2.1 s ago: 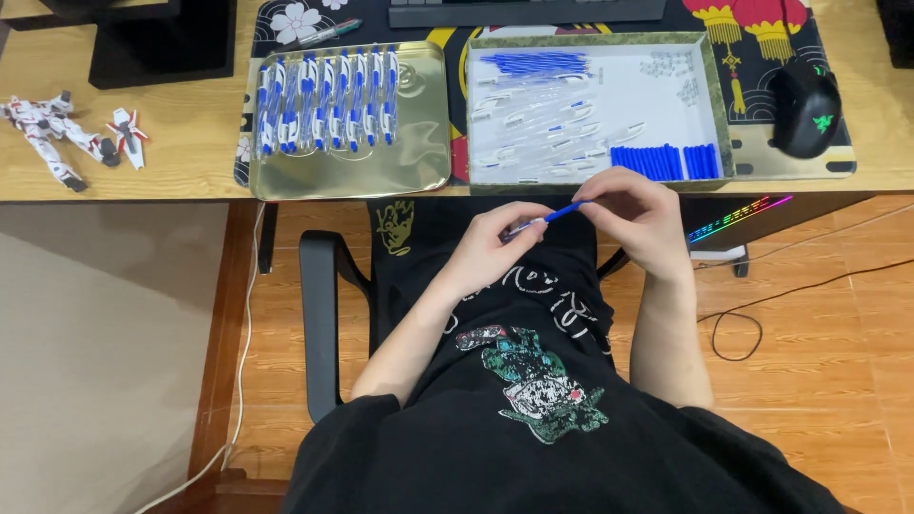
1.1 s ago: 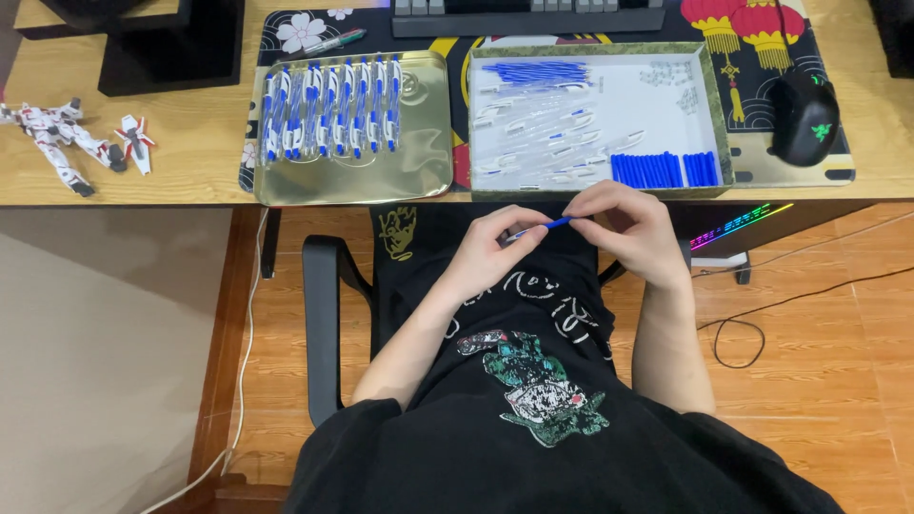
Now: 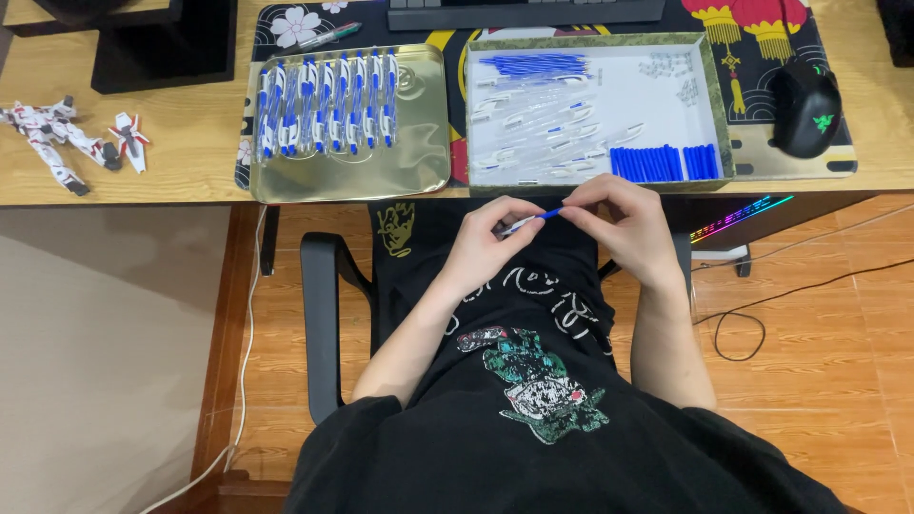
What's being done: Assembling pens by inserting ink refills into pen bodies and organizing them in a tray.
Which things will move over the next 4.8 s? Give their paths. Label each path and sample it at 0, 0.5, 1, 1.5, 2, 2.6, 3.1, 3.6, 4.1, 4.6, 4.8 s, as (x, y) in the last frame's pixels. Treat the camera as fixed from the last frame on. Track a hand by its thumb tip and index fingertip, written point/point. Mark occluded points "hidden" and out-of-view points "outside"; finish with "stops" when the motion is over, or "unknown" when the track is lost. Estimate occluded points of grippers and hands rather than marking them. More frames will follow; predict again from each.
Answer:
right hand: (561, 210)/(564, 202) (558, 212)/(561, 206) (554, 214)/(550, 211) (554, 216)/(550, 212) (546, 222)/(542, 216) (546, 224)/(541, 215) (547, 226)/(544, 223) (553, 217)/(550, 215) (555, 222)/(534, 219) (551, 243)/(539, 235) (550, 237)/(538, 230)

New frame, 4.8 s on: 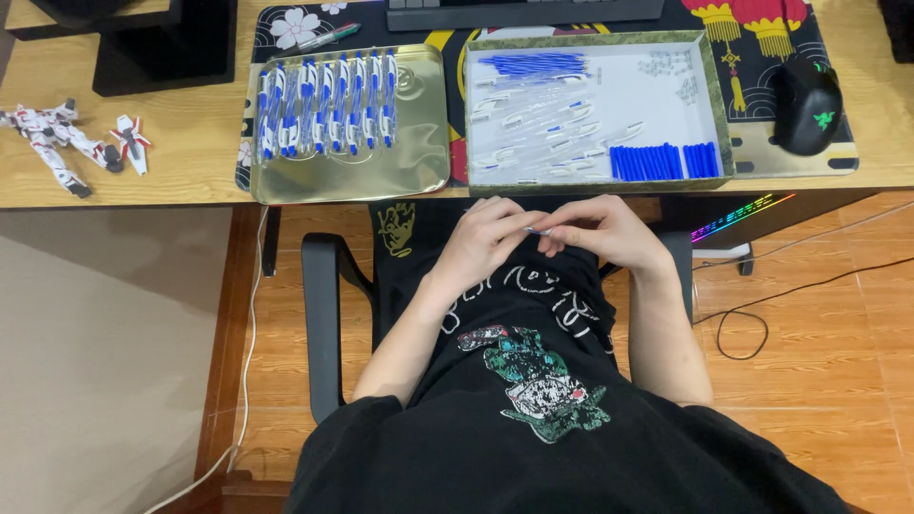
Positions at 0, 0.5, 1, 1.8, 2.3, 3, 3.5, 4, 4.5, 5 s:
clear pen with white clip and blue refill: (530, 230) (518, 211) (530, 221) (484, 201) (348, 142) (409, 113) (418, 110) (398, 95) (398, 91) (404, 79)
blue pen plunger: hidden (548, 207) (556, 219) (532, 193) (385, 142) hidden hidden hidden hidden hidden
left hand: (528, 226)/(544, 216) (530, 218)/(540, 184) (533, 224)/(547, 201) (510, 209)/(515, 185) (404, 124)/(406, 107) (401, 136)/(412, 113) (421, 135)/(428, 122) (414, 119)/(409, 117) (416, 117)/(405, 113) (414, 102)/(402, 101)
right hand: (550, 236)/(538, 229) (569, 205)/(544, 195) (562, 210)/(540, 215) (604, 182)/(580, 171) (595, 184)/(576, 179) (586, 185)/(569, 186) (586, 186)/(569, 188) (616, 174)/(598, 176) (681, 127)/(662, 126) (671, 141)/(666, 132)

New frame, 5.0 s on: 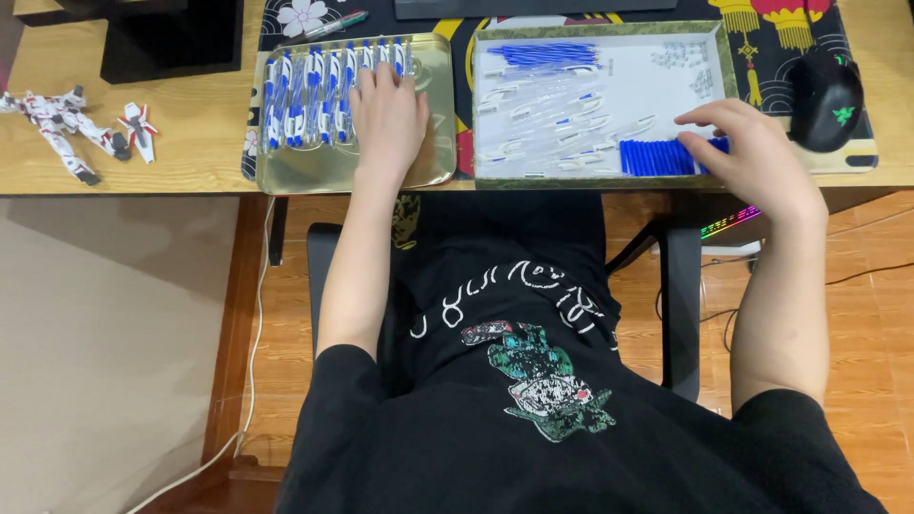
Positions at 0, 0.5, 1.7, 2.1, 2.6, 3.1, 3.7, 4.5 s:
clear pen barrel with white clip: hidden (570, 72) (566, 73) (568, 70) (487, 75) (415, 34) (453, 57) (484, 111)
left hand: (420, 92)/(408, 91) (442, 97)/(433, 81) (470, 122)/(464, 102) (475, 120)/(471, 100) (527, 108)/(531, 81) (450, 81)/(458, 61) (450, 90)/(436, 73) (500, 119)/(508, 93)
right hand: (683, 135)/(679, 126) (664, 129)/(667, 117) (585, 79)/(586, 66) (588, 76)/(585, 62) (532, 96)/(525, 87) (606, 76)/(600, 82) (650, 93)/(645, 106) (597, 81)/(590, 76)

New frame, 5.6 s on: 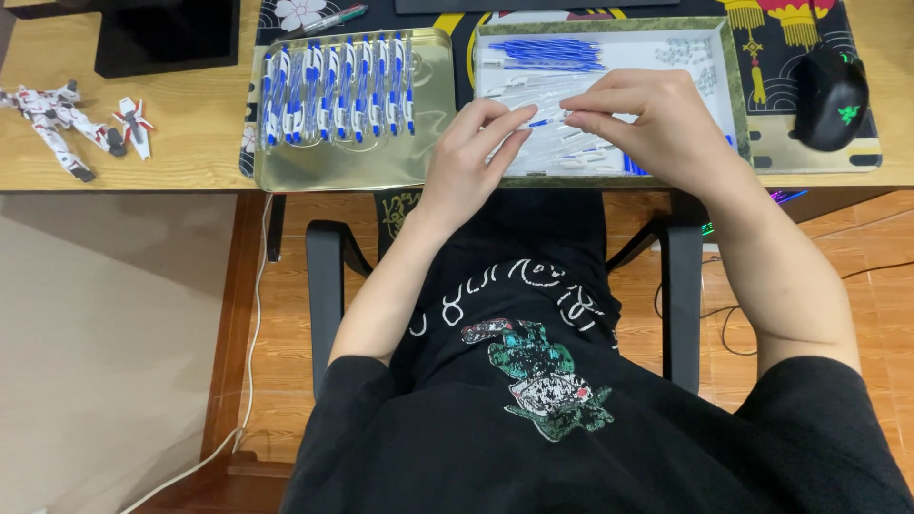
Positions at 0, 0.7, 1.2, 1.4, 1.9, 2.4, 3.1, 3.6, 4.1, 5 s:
clear pen barrel with white clip: (517, 130) (493, 124) (477, 124) (470, 117) (451, 107) (437, 128) (434, 154) (441, 148) (445, 144) (453, 147)
left hand: (524, 132)/(534, 106) (508, 128)/(516, 104) (495, 122)/(500, 101) (489, 121)/(488, 99) (456, 106)/(448, 72) (446, 135)/(436, 104) (438, 154)/(431, 126) (450, 156)/(442, 129) (456, 158)/(446, 132) (462, 163)/(458, 135)
right hand: (569, 124)/(560, 108) (674, 38)/(666, 36) (672, 75)/(676, 73) (681, 51)/(689, 44) (652, 86)/(660, 86) (628, 86)/(627, 86) (600, 48)/(602, 53) (548, 70)/(551, 76) (553, 61)/(558, 57) (551, 64)/(548, 56)

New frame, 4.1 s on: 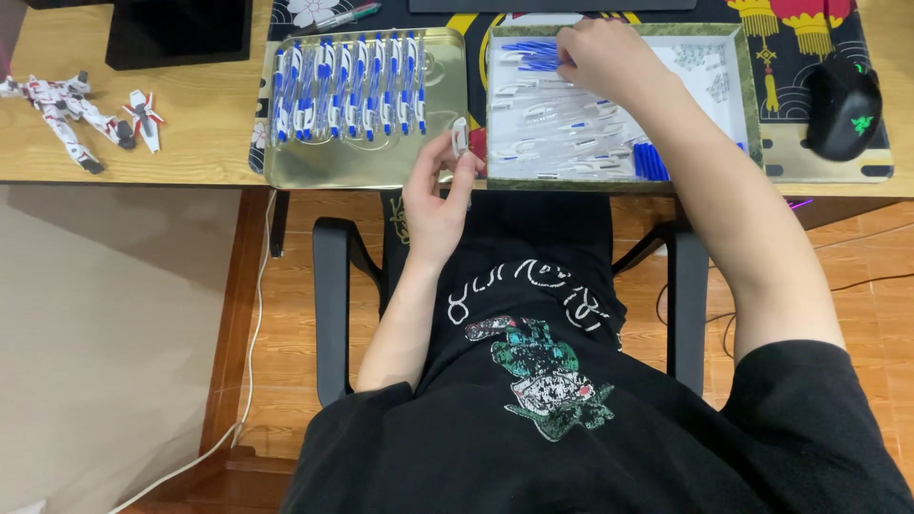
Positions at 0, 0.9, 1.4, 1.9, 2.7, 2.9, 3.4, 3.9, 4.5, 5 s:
clear pen barrel with white clip: (460, 146) (467, 148) (474, 152) (474, 151) (502, 180) (511, 189) (514, 197) (505, 192) stops
thin blue ink refill: hidden hidden hidden (550, 56) (575, 69) (575, 100) (559, 115) (559, 115) (542, 147) (496, 199)
left hand: (470, 160)/(461, 133) (476, 164)/(472, 137) (483, 167)/(479, 140) (483, 166)/(479, 140) (513, 185)/(521, 152) (525, 193)/(537, 170) (530, 200)/(539, 180) (523, 196)/(528, 169) (516, 189)/(515, 146) (523, 192)/(522, 152)
right hand: (566, 64)/(571, 60) (564, 67)/(561, 58) (570, 62)/(580, 82) (581, 64)/(584, 68) (576, 83)/(563, 23) (570, 97)/(586, 39) (558, 103)/(590, 55) (559, 106)/(591, 60) (544, 128)/(572, 74) (684, 80)/(671, 78)

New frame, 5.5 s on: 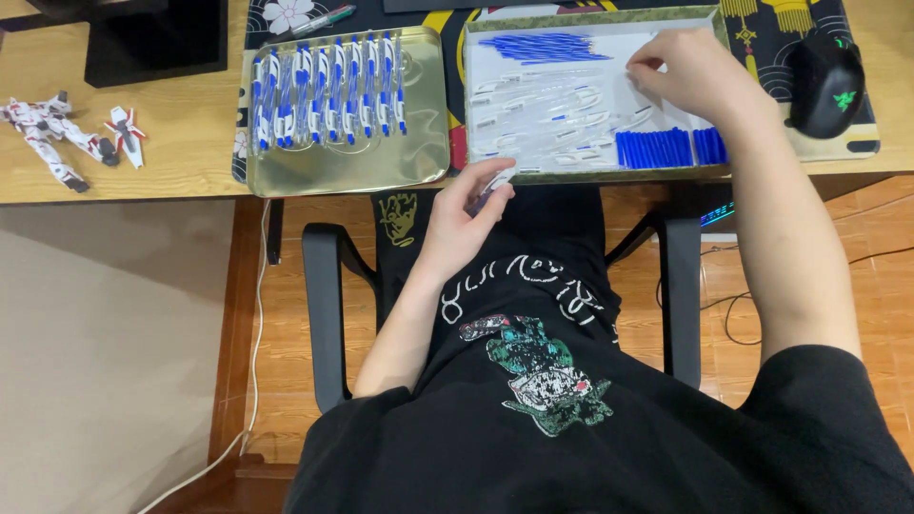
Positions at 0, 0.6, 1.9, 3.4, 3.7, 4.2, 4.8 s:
clear pen barrel with white clip: (634, 116) (634, 116) (634, 116) (616, 132) (617, 137) (617, 135) (592, 148)
right hand: (635, 70)/(634, 72) (661, 89)/(661, 96) (677, 79)/(675, 85) (623, 120)/(620, 125) (622, 124)/(619, 128) (629, 119)/(623, 128) (680, 99)/(683, 106)

